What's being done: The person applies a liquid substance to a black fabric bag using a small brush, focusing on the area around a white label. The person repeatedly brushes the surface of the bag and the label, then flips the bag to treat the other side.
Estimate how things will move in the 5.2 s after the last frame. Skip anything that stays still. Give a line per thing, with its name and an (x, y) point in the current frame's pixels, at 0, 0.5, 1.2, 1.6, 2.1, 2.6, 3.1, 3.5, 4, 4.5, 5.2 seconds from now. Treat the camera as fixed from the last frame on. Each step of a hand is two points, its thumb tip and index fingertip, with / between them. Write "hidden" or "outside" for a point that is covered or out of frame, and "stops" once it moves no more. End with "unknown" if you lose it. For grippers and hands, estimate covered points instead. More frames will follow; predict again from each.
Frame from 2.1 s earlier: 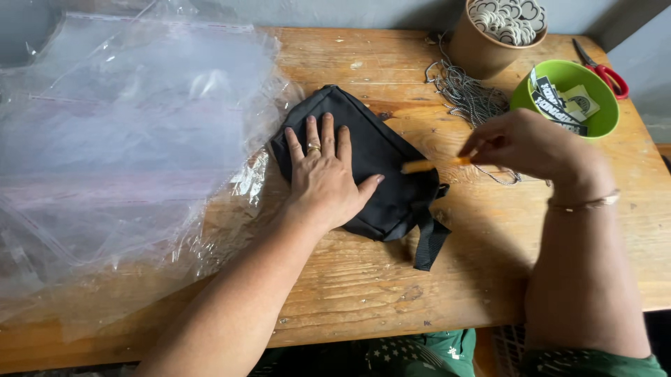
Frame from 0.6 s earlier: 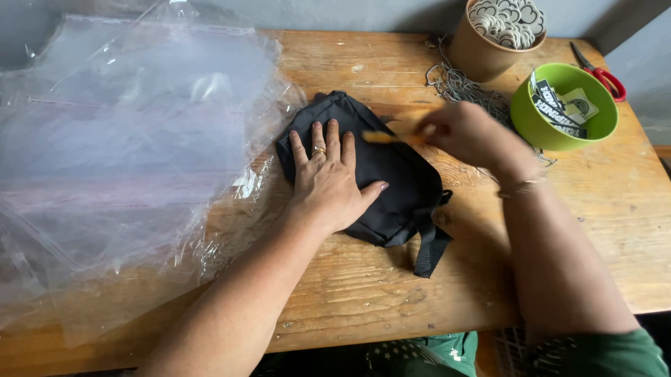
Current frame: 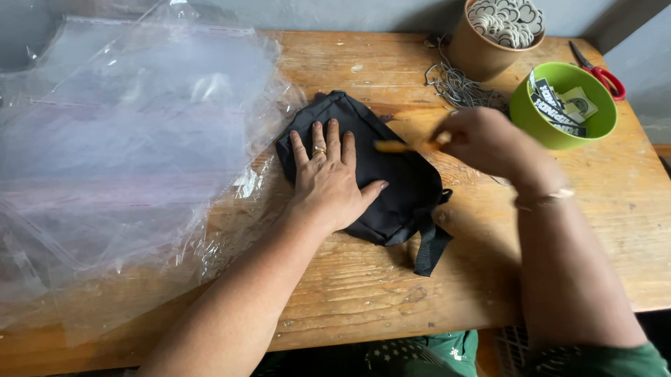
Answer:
black fabric pouch with white label: (363, 171) (363, 171) (365, 171) (366, 169) (400, 128) (386, 162) (354, 179) (355, 180) (353, 180) (356, 180) (359, 188)
orange toothbrush: (421, 147) (383, 125) (398, 120) (403, 125) (375, 163) (410, 137) (379, 115) (428, 125) (412, 118) (394, 117) (383, 122)
left hand: (384, 182)/(347, 135) (384, 183)/(348, 135) (386, 183)/(350, 136) (376, 152)/(339, 116) (317, 102)/(327, 115) (380, 173)/(331, 124) (391, 177)/(358, 140) (388, 180)/(362, 136) (389, 177)/(360, 139) (391, 177)/(360, 140) (334, 119)/(325, 106)
right hand: (440, 149)/(430, 133) (395, 129)/(390, 120) (406, 127)/(410, 116) (408, 154)/(412, 147) (385, 172)/(391, 156) (411, 155)/(431, 134) (396, 127)/(388, 112) (451, 129)/(441, 122) (431, 128)/(428, 122) (415, 123)/(405, 114) (388, 141)/(393, 119)

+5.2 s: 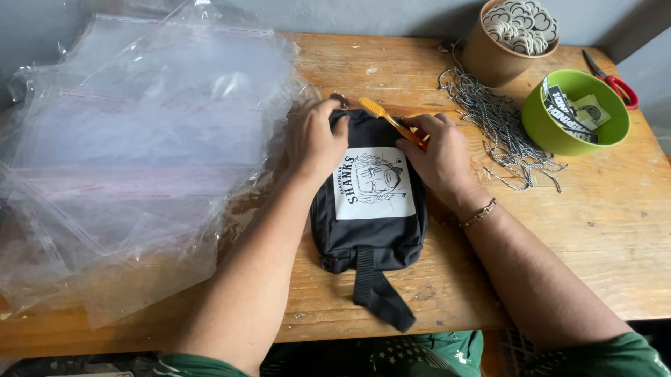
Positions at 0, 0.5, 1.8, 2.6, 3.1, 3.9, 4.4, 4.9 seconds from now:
black fabric pouch with white label: (370, 188) (375, 190) (363, 171) (362, 172) (365, 171) (364, 173) (364, 165) (356, 160)
orange toothbrush: (396, 125) (399, 126) (417, 126) (443, 163) (449, 168) (448, 163) (459, 122) (478, 152)
left hand: (347, 120)/(340, 108) (341, 121)/(338, 114) (394, 165)/(353, 124) (400, 179)/(358, 119) (411, 194)/(359, 117) (412, 201)/(357, 118) (420, 163)/(369, 110) (430, 181)/(367, 127)
right hand: (400, 144)/(406, 122) (403, 140)/(407, 121) (430, 134)/(430, 121) (458, 165)/(455, 165) (468, 169)/(465, 170) (473, 164)/(468, 164) (475, 135)/(470, 125) (501, 157)/(503, 155)

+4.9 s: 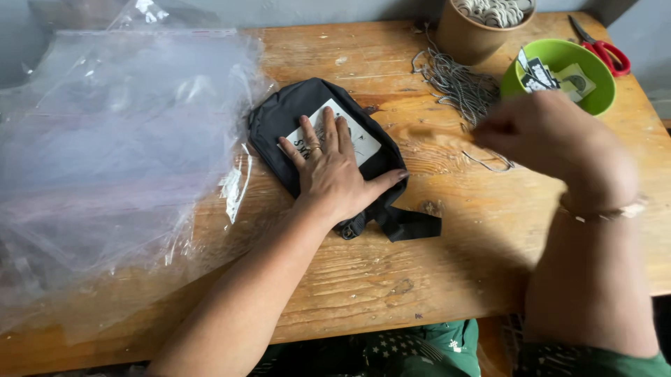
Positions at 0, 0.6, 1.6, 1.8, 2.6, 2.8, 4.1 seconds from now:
black fabric pouch with white label: (328, 155) (329, 156) (338, 149) (340, 148) (364, 151) (363, 153) (359, 168)
orange toothbrush: (453, 136) (404, 134) (406, 169) (439, 118) (401, 132) (413, 116) (369, 122)
left hand: (404, 171)/(338, 119) (399, 162)/(360, 120) (356, 149)/(336, 115) (354, 149)/(334, 118) (370, 164)/(349, 129) (371, 167)/(349, 132) (401, 181)/(349, 132)
right hand: (477, 139)/(480, 137) (418, 141)/(411, 132) (427, 166)/(418, 163) (454, 121)/(453, 117) (417, 137)/(413, 123) (430, 121)/(428, 114) (380, 124)/(381, 129)

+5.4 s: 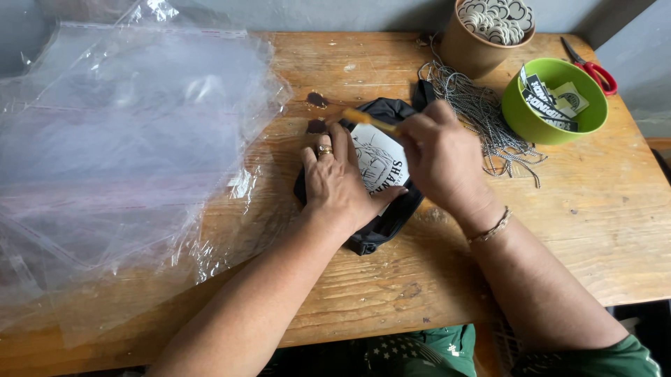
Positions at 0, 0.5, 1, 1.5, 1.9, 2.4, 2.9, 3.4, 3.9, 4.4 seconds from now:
black fabric pouch with white label: (367, 174) (368, 176) (366, 174) (365, 176) (369, 161) (370, 162) (369, 162) (368, 161) (378, 149) (384, 153)
orange toothbrush: (384, 126) (412, 113) (384, 129) (401, 115) (401, 118) (395, 113) (415, 105) (391, 115) (380, 128) (395, 115)
left hand: (403, 188)/(345, 132) (406, 188)/(342, 135) (409, 186)/(342, 127) (402, 189)/(339, 140) (378, 177)/(333, 155) (398, 182)/(351, 140) (399, 187)/(351, 140) (398, 177)/(345, 141) (393, 173)/(358, 164) (382, 172)/(364, 170)
right hand: (400, 140)/(400, 135) (420, 121)/(419, 118) (403, 140)/(402, 139) (415, 126)/(418, 122) (416, 130)/(414, 122) (413, 122)/(405, 116) (429, 119)/(423, 110) (413, 128)/(403, 122) (399, 138)/(389, 134) (415, 130)/(409, 121)

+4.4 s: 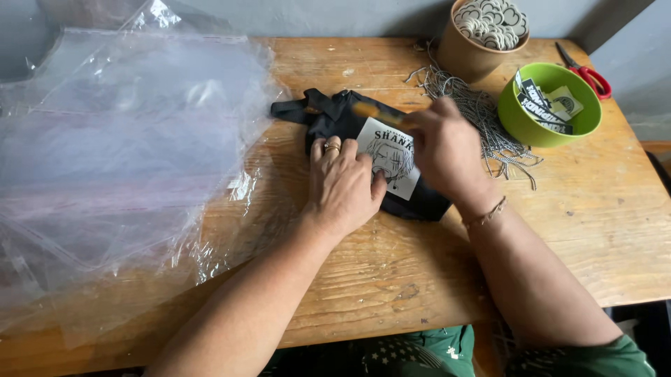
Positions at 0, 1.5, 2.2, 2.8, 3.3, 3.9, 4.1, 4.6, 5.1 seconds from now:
orange toothbrush: (392, 118) (437, 129) (415, 125) (416, 113) (445, 111) (369, 142) (435, 113) (422, 107) (390, 128)
left hand: (380, 175)/(362, 173) (397, 180)/(370, 135) (391, 175)/(363, 141) (393, 177)/(363, 141) (413, 179)/(359, 137) (408, 188)/(358, 151) (406, 188)/(351, 146) (407, 187)/(343, 152) (406, 186)/(344, 150)
right hand: (413, 133)/(406, 124) (463, 133)/(449, 125) (435, 130)/(430, 127) (428, 129)/(423, 119) (465, 122)/(463, 119) (394, 152)/(385, 142) (446, 122)/(443, 115) (436, 118)/(432, 112) (407, 140)/(403, 131)

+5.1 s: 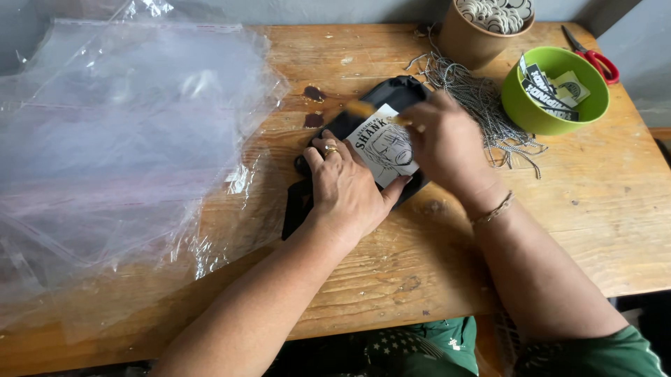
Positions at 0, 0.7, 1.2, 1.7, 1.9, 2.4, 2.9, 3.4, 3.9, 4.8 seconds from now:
black fabric pouch with white label: (379, 147) (382, 146) (376, 146) (376, 145) (377, 146) (377, 147) (380, 145) (374, 145) (374, 146) (379, 166)
orange toothbrush: (390, 118) (428, 99) (410, 105) (382, 125) (414, 105) (426, 100) (431, 100) (420, 107) (381, 155) (418, 117)
left hand: (406, 177)/(342, 142) (406, 176)/(343, 144) (399, 158)/(341, 148) (348, 151)/(311, 124) (342, 148)/(310, 127) (342, 147)/(313, 129) (338, 143)/(307, 120) (382, 171)/(317, 120) (386, 172)/(319, 119) (352, 148)/(319, 133)
right hand: (407, 131)/(403, 121) (444, 111)/(441, 102) (426, 117)/(423, 108) (401, 136)/(393, 128) (429, 122)/(422, 111) (443, 111)/(439, 105) (448, 111)/(445, 103) (436, 115)/(433, 112) (394, 156)/(387, 148) (424, 131)/(429, 110)

